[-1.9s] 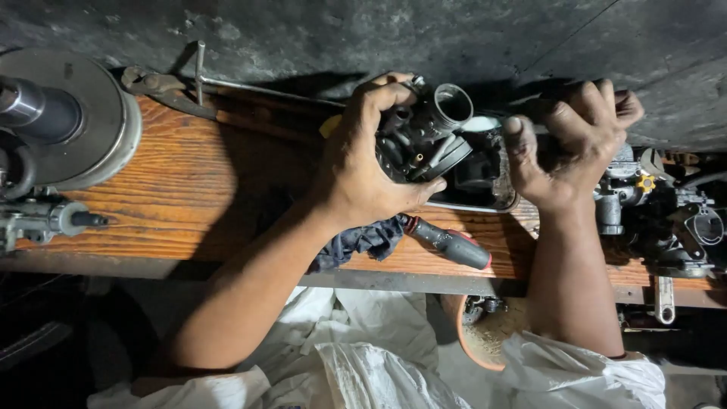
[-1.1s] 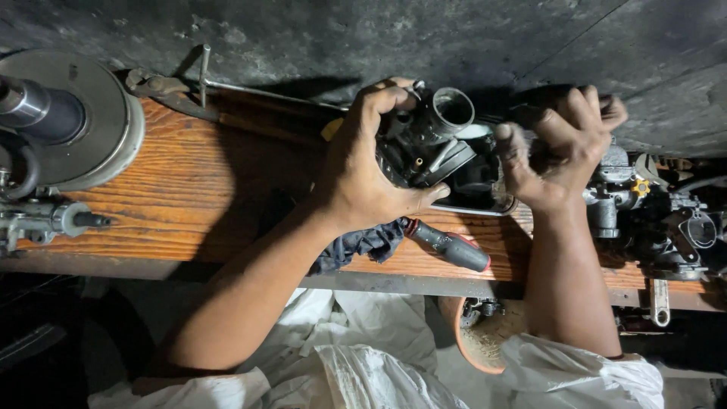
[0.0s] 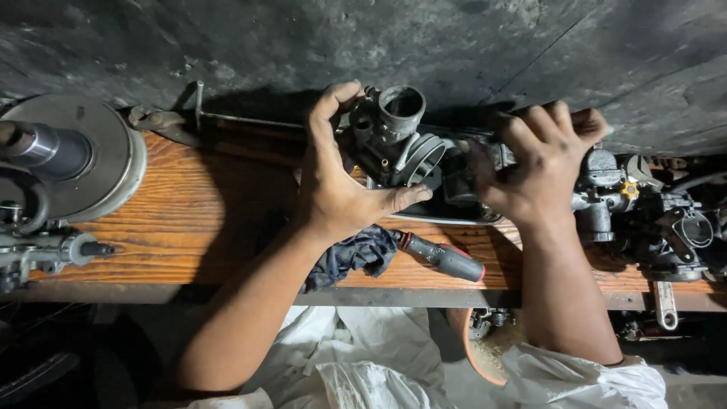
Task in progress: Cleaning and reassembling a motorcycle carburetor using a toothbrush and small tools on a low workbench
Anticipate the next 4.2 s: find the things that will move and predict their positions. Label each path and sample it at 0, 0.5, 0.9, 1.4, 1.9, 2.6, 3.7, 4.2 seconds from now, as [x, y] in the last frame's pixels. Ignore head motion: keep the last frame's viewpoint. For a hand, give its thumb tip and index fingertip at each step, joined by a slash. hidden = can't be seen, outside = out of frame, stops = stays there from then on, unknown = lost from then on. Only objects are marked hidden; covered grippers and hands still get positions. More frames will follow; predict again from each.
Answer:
grey metal carburetor body: [392, 141] [399, 140] [390, 142] [394, 145] [393, 142] [383, 135] [378, 134] [393, 144]
green and white toothbrush: [500, 143] [489, 150] [498, 151] [476, 167] [481, 153] [480, 157] [472, 156] [453, 176]
left hand: [430, 191]/[349, 88] [435, 193]/[370, 80] [432, 185]/[363, 88] [426, 188]/[378, 94] [430, 189]/[374, 89] [423, 180]/[364, 85] [423, 178]/[351, 85] [435, 179]/[365, 97]
right hand: [476, 146]/[496, 143] [446, 158]/[451, 146] [488, 151]/[523, 171] [461, 167]/[462, 155] [467, 146]/[477, 134] [467, 155]/[479, 142] [498, 188]/[480, 168] [453, 176]/[452, 194]

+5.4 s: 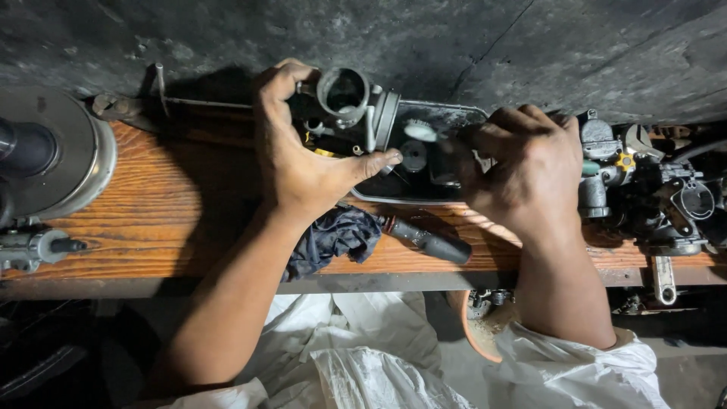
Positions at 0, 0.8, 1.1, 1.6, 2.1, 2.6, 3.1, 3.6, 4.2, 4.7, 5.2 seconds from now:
grey metal carburetor body: [346, 115] [346, 112] [351, 107] [364, 128] [373, 148] [373, 142] [348, 118] [346, 102] [354, 107] [348, 116] [347, 114]
green and white toothbrush: [473, 143] [473, 138] [483, 130] [462, 152] [443, 160] [445, 146] [438, 155] [456, 148] [487, 148] [478, 141] [448, 133]
left hand: [395, 154]/[307, 75] [395, 156]/[305, 70] [372, 163]/[327, 52] [364, 143]/[351, 79] [370, 145]/[366, 104] [372, 144]/[362, 100] [381, 144]/[331, 79] [389, 135]/[316, 65] [324, 113]/[328, 72] [301, 115]/[329, 76] [319, 157]/[278, 65]
right hand: [455, 145]/[470, 152] [463, 140]/[475, 150] [471, 130]/[482, 138] [445, 154]/[457, 141] [439, 160]/[434, 138] [450, 152]/[437, 124] [452, 174]/[438, 148] [464, 162]/[462, 143] [480, 153]/[490, 129] [473, 148]/[499, 137] [455, 142]/[464, 133]

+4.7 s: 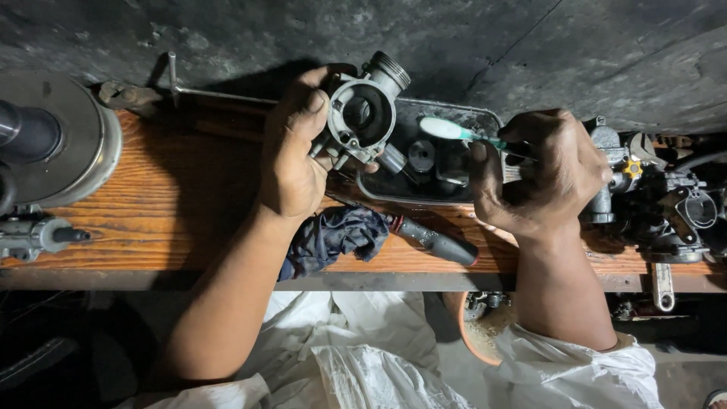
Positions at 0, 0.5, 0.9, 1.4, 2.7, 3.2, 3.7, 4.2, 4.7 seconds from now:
grey metal carburetor body: [361, 111] [359, 109] [365, 114] [360, 113] [378, 125] [374, 129] [385, 135] [389, 129] [379, 121]
green and white toothbrush: [491, 141] [459, 133] [462, 171] [484, 147] [453, 145] [476, 150] [455, 149] [462, 140] [448, 142]
left hand: [315, 108]/[344, 71] [330, 152]/[294, 58] [361, 162]/[329, 59] [375, 163]/[332, 57] [394, 165]/[342, 67] [390, 155]/[350, 87] [394, 155]/[363, 96] [401, 159]/[369, 92] [400, 155]/[358, 84]
right hand: [485, 148]/[512, 138] [465, 141]/[475, 133] [437, 161]/[433, 148] [490, 156]/[501, 153] [457, 152]/[459, 142] [492, 159]/[487, 150] [468, 165]/[466, 150] [483, 159]/[481, 142] [461, 159]/[461, 143]

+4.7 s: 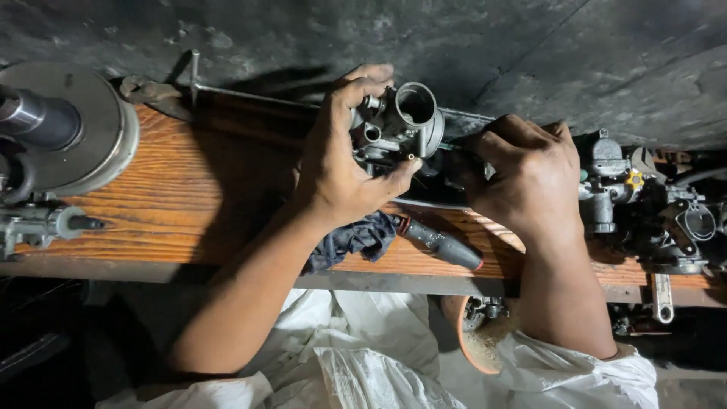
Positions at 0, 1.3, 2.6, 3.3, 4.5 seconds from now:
grey metal carburetor body: [398, 126] [384, 119] [415, 123] stops
green and white toothbrush: [460, 149] [499, 119] [464, 165] [489, 152] [487, 150]
left hand: [416, 160]/[380, 90] [402, 120]/[349, 55] [431, 171]/[403, 75] stops
right hand: [472, 166]/[473, 151] [506, 130]/[515, 111] [450, 167]/[469, 155] [469, 152]/[490, 159] [468, 149]/[500, 167]

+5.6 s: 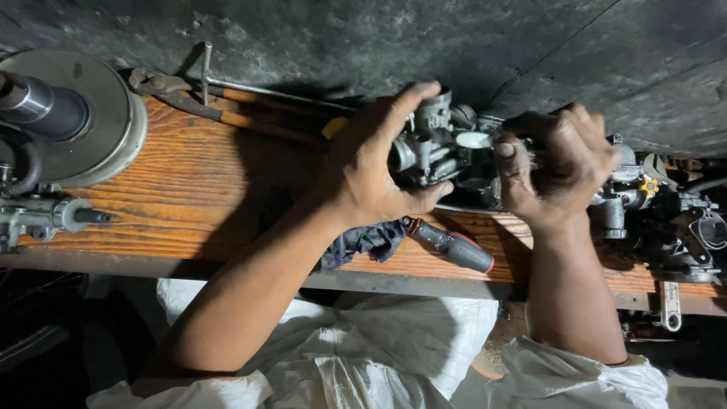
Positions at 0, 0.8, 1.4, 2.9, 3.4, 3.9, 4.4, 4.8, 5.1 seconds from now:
grey metal carburetor body: [432, 139] [429, 144] [427, 139] [428, 141] [428, 140] [429, 143] [426, 147] [426, 147] [413, 131]
green and white toothbrush: [516, 143] [498, 147] [482, 158] [492, 151] [493, 151] [493, 159] [485, 163] [486, 162] [511, 145]
left hand: [443, 189]/[430, 89] [435, 190]/[438, 96] [426, 188]/[418, 94] [419, 183]/[423, 98] [424, 184]/[424, 100] [421, 190]/[427, 107] [417, 190]/[425, 108] [422, 194]/[427, 108] [416, 172]/[413, 91]
right hand: [503, 136]/[509, 138] [487, 153]/[499, 148] [468, 146]/[478, 149] [473, 164]/[496, 142] [475, 164]/[494, 142] [483, 163]/[508, 168] [466, 166]/[484, 164] [470, 165]/[487, 162] [504, 143]/[535, 164]

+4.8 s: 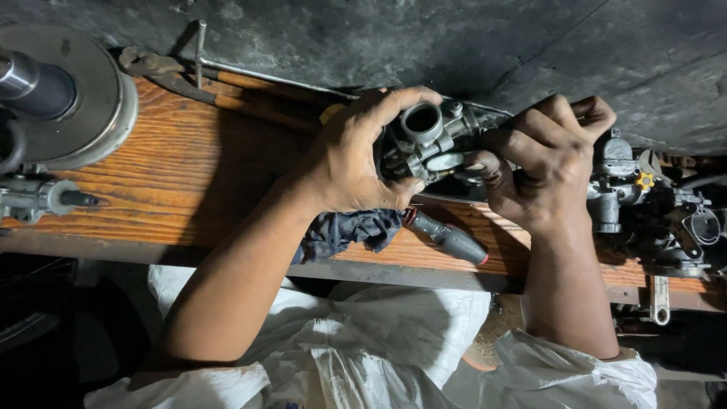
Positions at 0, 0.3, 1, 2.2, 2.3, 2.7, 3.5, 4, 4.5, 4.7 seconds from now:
grey metal carburetor body: [429, 139] [416, 122] [415, 104] [420, 121] [420, 122] [424, 132] [425, 133] [420, 127] stops
green and white toothbrush: [488, 156] [514, 138] [525, 141] [507, 124] [521, 120] [522, 119] [515, 125] [487, 143] [487, 139] [505, 128]
left hand: [424, 187]/[432, 98] [418, 164]/[418, 80] [416, 151]/[405, 58] [426, 165]/[418, 77] [425, 165]/[417, 77] [417, 176]/[430, 91] [418, 177]/[430, 93] [424, 172]/[425, 83] [418, 169]/[425, 86] [409, 172]/[420, 84]
right hand: [473, 158]/[489, 155] [507, 137]/[538, 159] [460, 144]/[466, 134] [486, 117]/[503, 127] [510, 115]/[520, 125] [503, 114]/[529, 136] [494, 121]/[520, 140] [477, 157]/[488, 143] [470, 151]/[475, 129] [487, 131]/[506, 131]

